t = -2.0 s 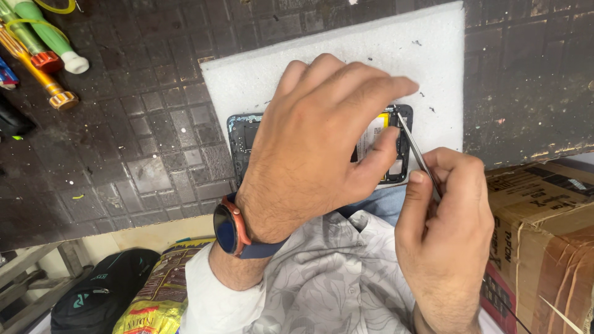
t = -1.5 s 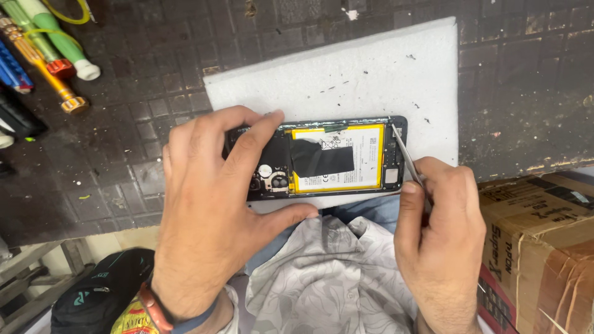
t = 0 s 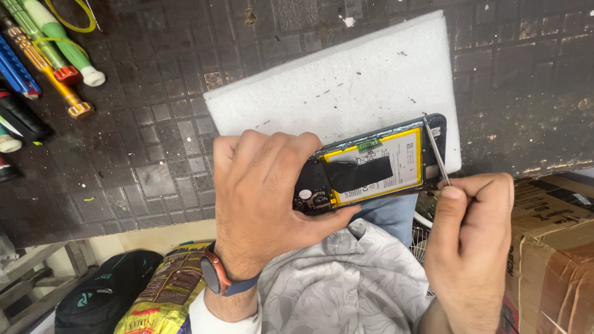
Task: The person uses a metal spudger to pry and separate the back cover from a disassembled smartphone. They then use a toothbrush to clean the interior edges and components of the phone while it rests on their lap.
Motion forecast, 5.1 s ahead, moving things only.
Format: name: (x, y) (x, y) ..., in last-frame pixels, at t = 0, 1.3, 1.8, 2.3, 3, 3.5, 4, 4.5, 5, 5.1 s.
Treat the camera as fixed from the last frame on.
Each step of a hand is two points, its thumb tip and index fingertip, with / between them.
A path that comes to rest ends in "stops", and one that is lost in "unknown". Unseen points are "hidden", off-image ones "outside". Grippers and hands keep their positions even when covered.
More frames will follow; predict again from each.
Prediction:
right hand: (450, 185)/(452, 194) (455, 179)/(464, 182) (456, 185)/(458, 182) (455, 185)/(478, 188) (453, 189)/(457, 187) (451, 194)/(462, 198) (455, 189)/(475, 191) (448, 194)/(462, 203) (443, 187)/(454, 186) (432, 191)/(445, 196)

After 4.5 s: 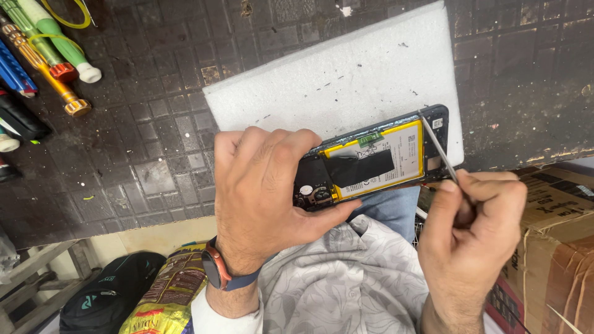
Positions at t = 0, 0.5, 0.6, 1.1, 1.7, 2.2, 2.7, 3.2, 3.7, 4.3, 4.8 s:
metal tweezers: (443, 153) (437, 155) (432, 156) (440, 158) (436, 152) (439, 157) (435, 158) (432, 156) (434, 167) (433, 165) (451, 164)
right hand: (451, 187)/(465, 195) (446, 179)/(456, 178) (434, 184)/(448, 188) (443, 183)/(456, 179) (456, 177)/(456, 176) (445, 186)/(464, 191) (444, 177)/(452, 171) (445, 179)/(459, 175) (432, 178)/(452, 177) (433, 178)/(444, 171) (455, 184)/(439, 179)

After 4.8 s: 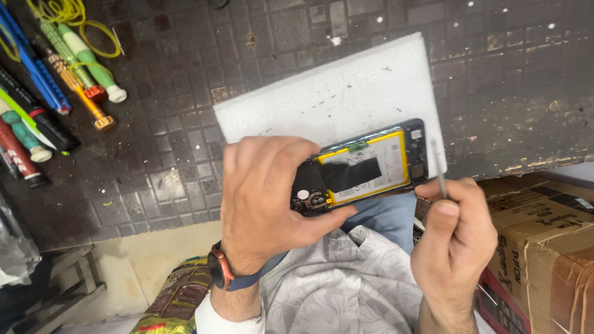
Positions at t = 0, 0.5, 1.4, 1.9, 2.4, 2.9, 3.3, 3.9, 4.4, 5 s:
metal tweezers: (440, 173) (426, 215) (414, 237) (440, 278) (450, 274) (458, 271) (463, 281) (467, 275) (575, 235) (553, 176)
left hand: (350, 209)/(314, 151) (352, 220)/(335, 183) (398, 254)/(379, 252) (396, 280)/(377, 288) (236, 277)/(236, 279) (413, 282)/(399, 266) (423, 291)/(414, 295) (416, 294)/(400, 295) (286, 256)/(285, 264) (124, 270)/(141, 249)
right hand: (444, 192)/(430, 188) (444, 204)/(438, 207) (451, 198)/(452, 219) (502, 254)/(474, 257) (510, 258)/(492, 272) (499, 241)/(492, 258) (495, 230)/(500, 256) (514, 236)/(511, 248) (593, 215)/(587, 205) (530, 190)/(520, 192)

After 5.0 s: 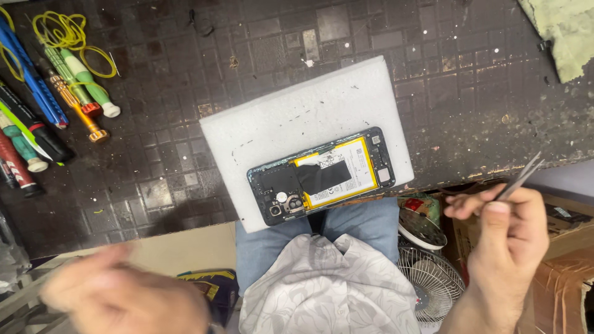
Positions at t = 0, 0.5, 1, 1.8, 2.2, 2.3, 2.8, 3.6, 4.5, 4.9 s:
opened smartphone with exposed battery: (321, 176) (321, 176) (324, 176) (305, 193) (313, 194) (313, 171) (278, 155) (286, 150) (282, 150) (279, 149)
metal tweezers: (516, 184) (525, 194) (499, 192) (438, 172) (421, 170) (425, 173) (427, 195) (455, 170) (446, 205) (425, 211)
white foam pad: (308, 146) (308, 146) (308, 146) (294, 144) (287, 148) stops
left hand: (111, 275)/(128, 256) (246, 201)/(199, 181) (302, 224)/(276, 155) (280, 229)/(264, 165) (267, 240)/(260, 135) (290, 247)/(285, 142) (330, 183)/(314, 112) (325, 171)/(316, 111) (318, 174)/(309, 107) (316, 170)/(303, 107)
right hand: (497, 197)/(489, 198) (492, 214)/(498, 223) (509, 224)/(502, 209) (405, 184)/(419, 143) (391, 209)/(385, 196) (392, 220)/(380, 198) (420, 216)/(401, 220) (446, 205)/(454, 175) (413, 196)/(431, 194) (401, 198)/(429, 199)

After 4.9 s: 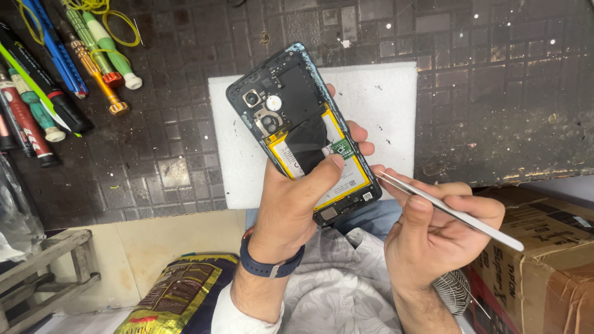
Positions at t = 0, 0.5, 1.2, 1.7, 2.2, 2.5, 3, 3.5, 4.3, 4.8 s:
metal tweezers: (451, 211) (448, 223) (430, 218) (424, 218) (414, 219) (414, 218) (433, 212) (443, 220) (426, 221) (430, 217)
left hand: (341, 160)/(330, 93) (337, 162)/(325, 93) (333, 161)/(316, 88) (333, 164)/(322, 90) (334, 164)/(327, 92) (335, 167)/(331, 96) (340, 170)/(340, 98) (340, 167)/(338, 95) (336, 170)/(340, 99) (337, 172)/(343, 100)
right hand: (427, 196)/(455, 199) (418, 201)/(455, 208) (407, 201)/(432, 207) (400, 198)/(425, 204) (391, 197)/(417, 205) (389, 199)/(414, 205) (411, 202)/(428, 198) (413, 204)/(437, 203) (396, 199)/(421, 205) (397, 199)/(423, 203)

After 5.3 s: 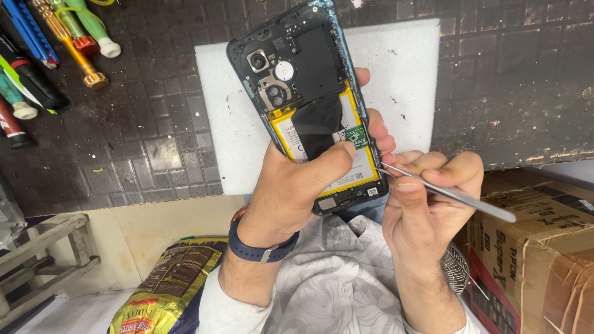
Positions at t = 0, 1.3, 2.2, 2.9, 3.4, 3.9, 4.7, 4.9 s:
opened smartphone with exposed battery: (308, 107) (313, 111) (313, 111) (314, 110) (326, 116) (331, 119) stops
metal tweezers: (447, 192) (460, 179) (449, 201) (439, 212) (513, 220) (513, 218) (463, 226) (451, 229)
left hand: (349, 152)/(358, 78) (349, 151)/(364, 82) (348, 149)/(361, 83) (351, 149)/(366, 87) (359, 149)/(368, 77) (379, 150)/(381, 111) (382, 146)/(386, 124) (381, 145)/(385, 123)
right hand: (406, 179)/(432, 179) (405, 172)/(426, 173) (397, 175)/(428, 181) (393, 174)/(424, 188) (490, 201)/(477, 188) (488, 204)/(510, 205) (427, 180)/(466, 204) (419, 181)/(458, 208)

